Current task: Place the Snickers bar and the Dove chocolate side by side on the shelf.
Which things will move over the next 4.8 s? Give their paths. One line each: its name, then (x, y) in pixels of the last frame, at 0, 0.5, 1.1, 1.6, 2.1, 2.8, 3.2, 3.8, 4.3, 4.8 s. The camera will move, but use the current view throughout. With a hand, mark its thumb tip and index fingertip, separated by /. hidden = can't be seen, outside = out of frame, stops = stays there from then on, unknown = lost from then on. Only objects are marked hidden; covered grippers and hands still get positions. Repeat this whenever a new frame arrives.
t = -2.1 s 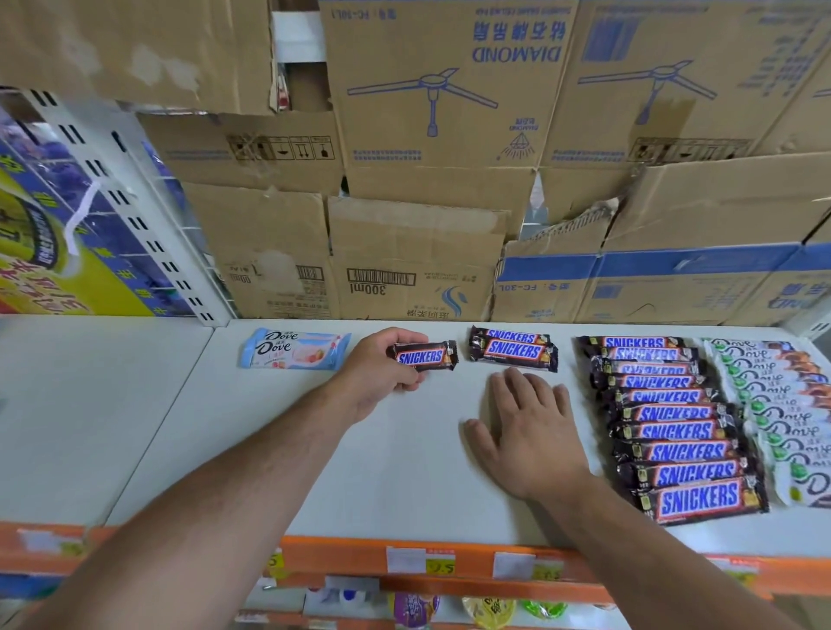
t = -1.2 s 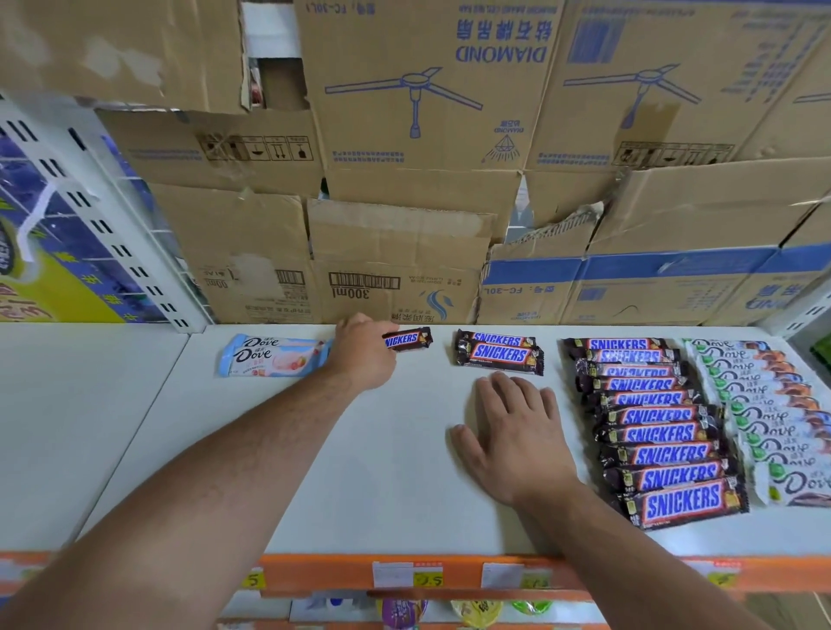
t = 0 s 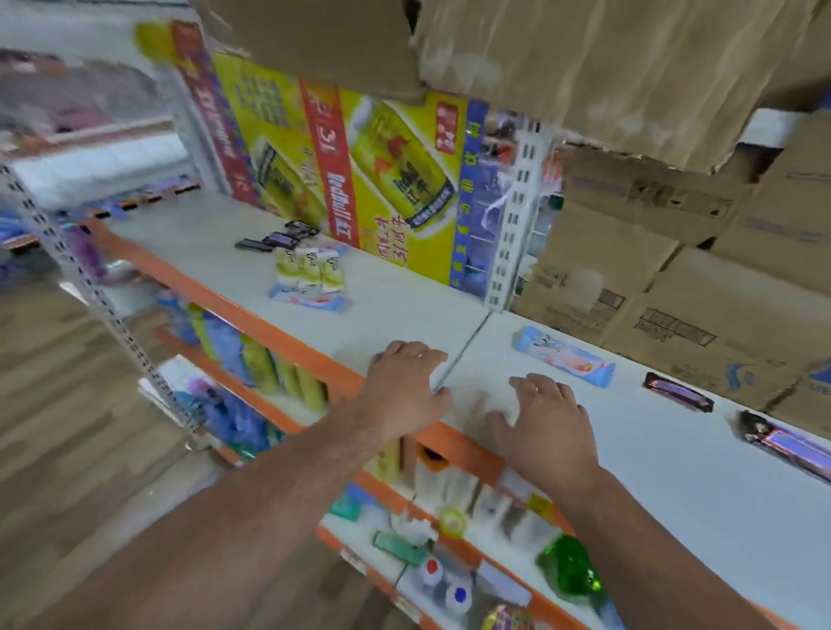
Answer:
small Snickers bar: (253, 246) (253, 246) (253, 246) (253, 246) (254, 243) (264, 248) (290, 282) (310, 363) (469, 443) (646, 471)
small Snickers bar: (280, 240) (280, 240) (280, 240) (280, 240) (280, 239) (298, 233) (333, 276) (359, 375) (534, 480) (745, 540)
left hand: (446, 387)/(445, 350) (310, 329)/(312, 301) (257, 265)/(259, 248) (242, 243)/(251, 229) (248, 248)/(247, 237) (252, 259)/(256, 247) (278, 299)/(288, 279) (292, 379)/(308, 356) (445, 454)/(465, 434) (618, 480)/(641, 461)
right hand: (495, 411)/(511, 377) (341, 334)/(358, 310) (279, 263)/(295, 258) (270, 238)/(282, 235) (280, 246)/(293, 236) (300, 242)/(301, 234) (334, 286)/(336, 279) (358, 386)/(362, 381) (535, 495)/(542, 493) (749, 560)/(759, 558)

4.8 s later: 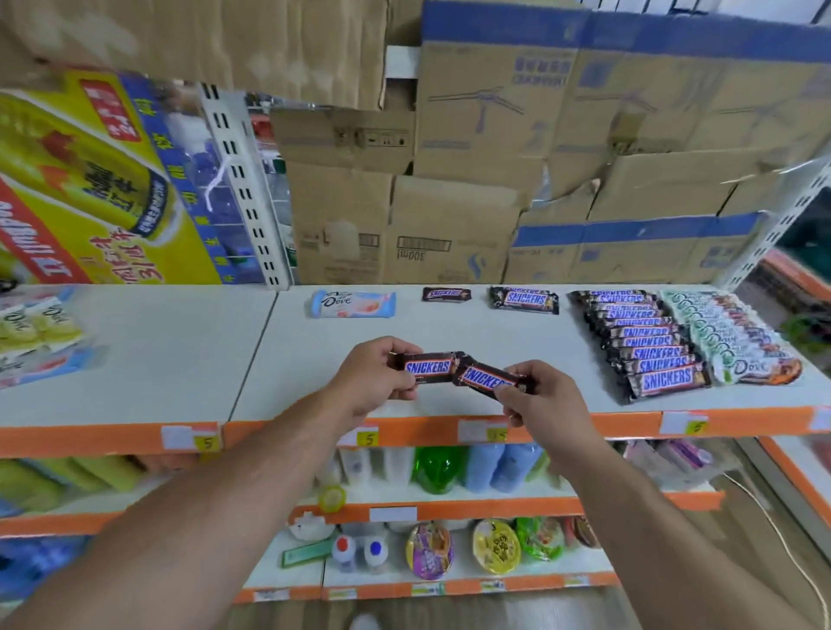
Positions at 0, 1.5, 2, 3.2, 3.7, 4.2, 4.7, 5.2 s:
small Snickers bar: (425, 368) (450, 300) stops
small Snickers bar: (491, 379) (486, 318) (469, 310) (451, 309) stops
left hand: (409, 386)/(418, 362) (430, 335)/(420, 327) (430, 346)/(420, 324) (430, 345)/(420, 323) (393, 349)/(380, 325) (179, 384)/(172, 349) (16, 376)/(17, 348) outside
right hand: (498, 391)/(501, 386) (492, 324)/(495, 316) (474, 315)/(477, 307) (474, 326)/(479, 321) (434, 354)/(442, 347) (228, 368)/(239, 337) (67, 357)/(82, 329) outside/(16, 304)

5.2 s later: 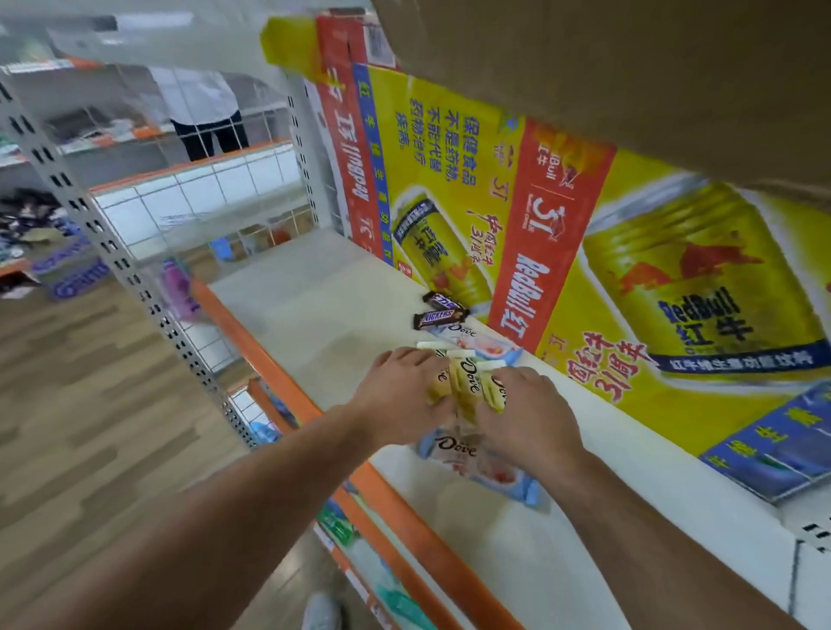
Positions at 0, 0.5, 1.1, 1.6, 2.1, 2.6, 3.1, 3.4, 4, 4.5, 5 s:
small Snickers bar: (445, 304) (445, 304) (442, 305) (431, 307) (424, 334) (414, 369) (450, 465) (488, 592) outside outside outside
small Snickers bar: (439, 317) (439, 317) (436, 321) (442, 325) (464, 343) (476, 411) (497, 517) outside outside hidden outside
left hand: (450, 398)/(448, 358) (417, 312)/(433, 298) (423, 305)/(433, 298) (416, 316)/(430, 294) (412, 334)/(419, 319) (400, 361)/(403, 376) (418, 494)/(455, 464) (443, 612)/(494, 593) outside outside outside
right hand: (480, 399)/(494, 372) (441, 327)/(449, 317) (436, 326)/(448, 317) (446, 332)/(448, 321) (462, 361)/(468, 345) (485, 435)/(484, 416) (508, 548)/(508, 529) outside outside unknown

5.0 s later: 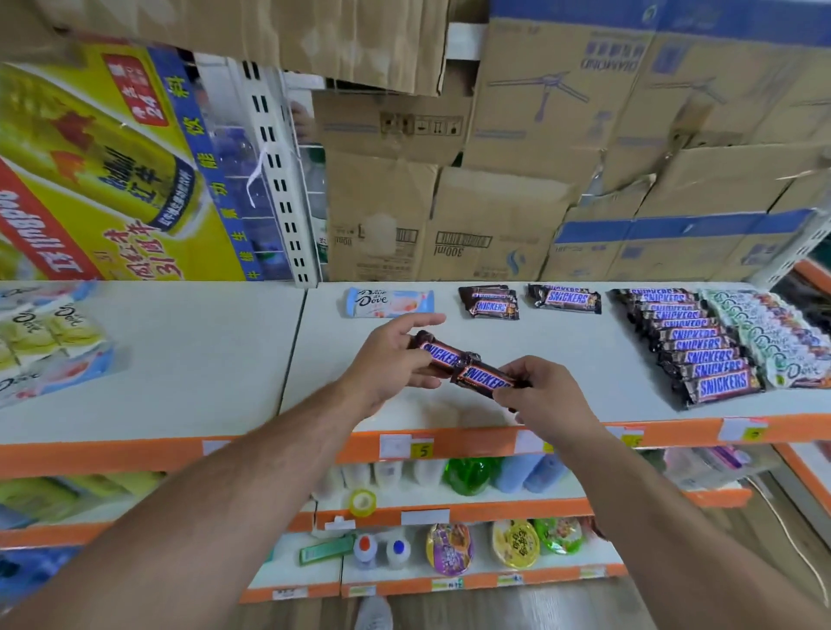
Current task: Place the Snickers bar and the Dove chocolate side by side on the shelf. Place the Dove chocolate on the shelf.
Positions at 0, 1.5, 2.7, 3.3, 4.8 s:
small Snickers bar: (441, 353) (495, 315) stops
small Snickers bar: (487, 379) (536, 326) (500, 325) stops
left hand: (427, 362)/(445, 329) (487, 326)/(486, 298) (477, 349)/(465, 328) (477, 350)/(465, 332) (235, 432)/(215, 399)
right hand: (499, 396)/(496, 382) (548, 335)/(542, 326) (516, 329)/(514, 316) (516, 327)/(523, 308) (285, 424)/(290, 383)

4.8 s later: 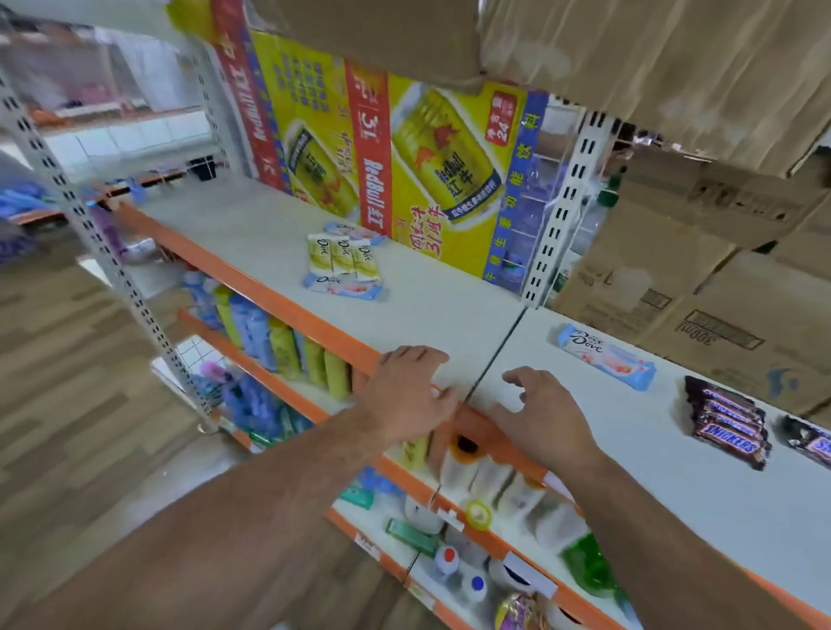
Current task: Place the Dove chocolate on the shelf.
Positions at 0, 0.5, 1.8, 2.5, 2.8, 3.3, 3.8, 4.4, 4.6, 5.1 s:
blue Dove chocolate bar: (344, 286) (344, 286) (374, 281) (390, 296) (391, 290) (401, 319) (458, 344) (603, 378) (604, 364) (601, 364)
yellow Dove chocolate bar: (365, 260) (365, 260) (365, 260) (384, 268) (390, 251) (391, 281) (441, 297) (558, 325) stops
left hand: (452, 386)/(446, 354) (319, 319)/(323, 295) (359, 281)/(356, 265) (373, 258)/(376, 251) (391, 246)/(392, 240) (372, 288)/(395, 267) (408, 306)/(441, 286) (523, 333)/(556, 313) (529, 327)/(559, 306) (530, 330)/(559, 309)
right hand: (489, 402)/(502, 374) (350, 338)/(368, 319) (364, 283)/(376, 281) (390, 290)/(400, 296) (386, 284)/(400, 290) (397, 312)/(414, 316) (458, 337)/(472, 348) (615, 383)/(625, 383) (619, 373)/(632, 387) (637, 377)/(654, 386)

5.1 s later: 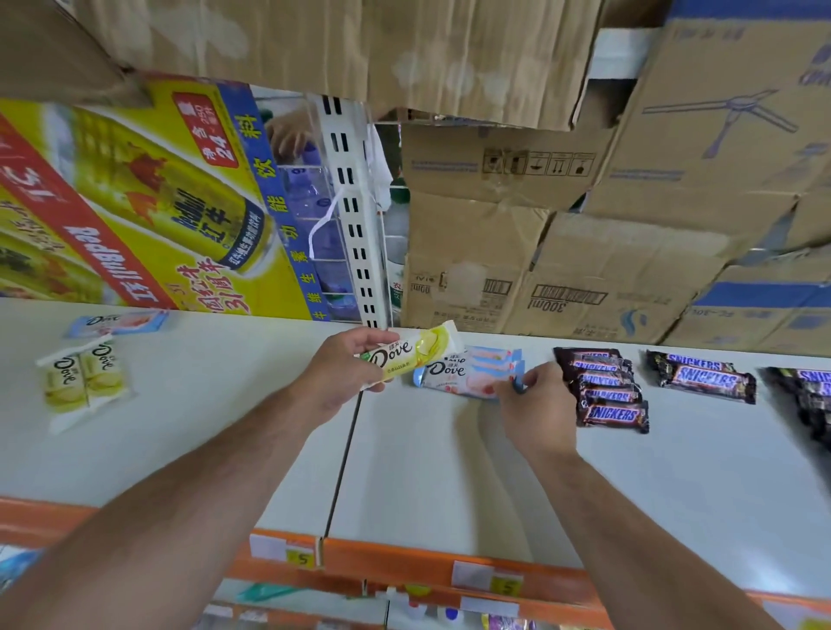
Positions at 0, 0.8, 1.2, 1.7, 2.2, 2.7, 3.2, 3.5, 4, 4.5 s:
blue Dove chocolate bar: (470, 374) (494, 377) stops
yellow Dove chocolate bar: (408, 352) (333, 349) (295, 348) (300, 344) (311, 347) stops
left hand: (377, 381)/(399, 343) (307, 373)/(318, 336) (268, 369)/(277, 334) (272, 358)/(285, 329) (285, 355)/(298, 331) (277, 382)/(284, 344) (210, 411)/(214, 375) (134, 396)/(143, 365) (30, 390)/(51, 355) (57, 395)/(75, 347)
right hand: (508, 382)/(526, 387) (393, 407)/(399, 388) (342, 419)/(359, 399) (339, 416)/(362, 395) (342, 417)/(362, 394) (344, 417)/(363, 397) (281, 422)/(300, 395) (195, 419)/(217, 398) (71, 395)/(115, 379) (94, 391)/(126, 379)

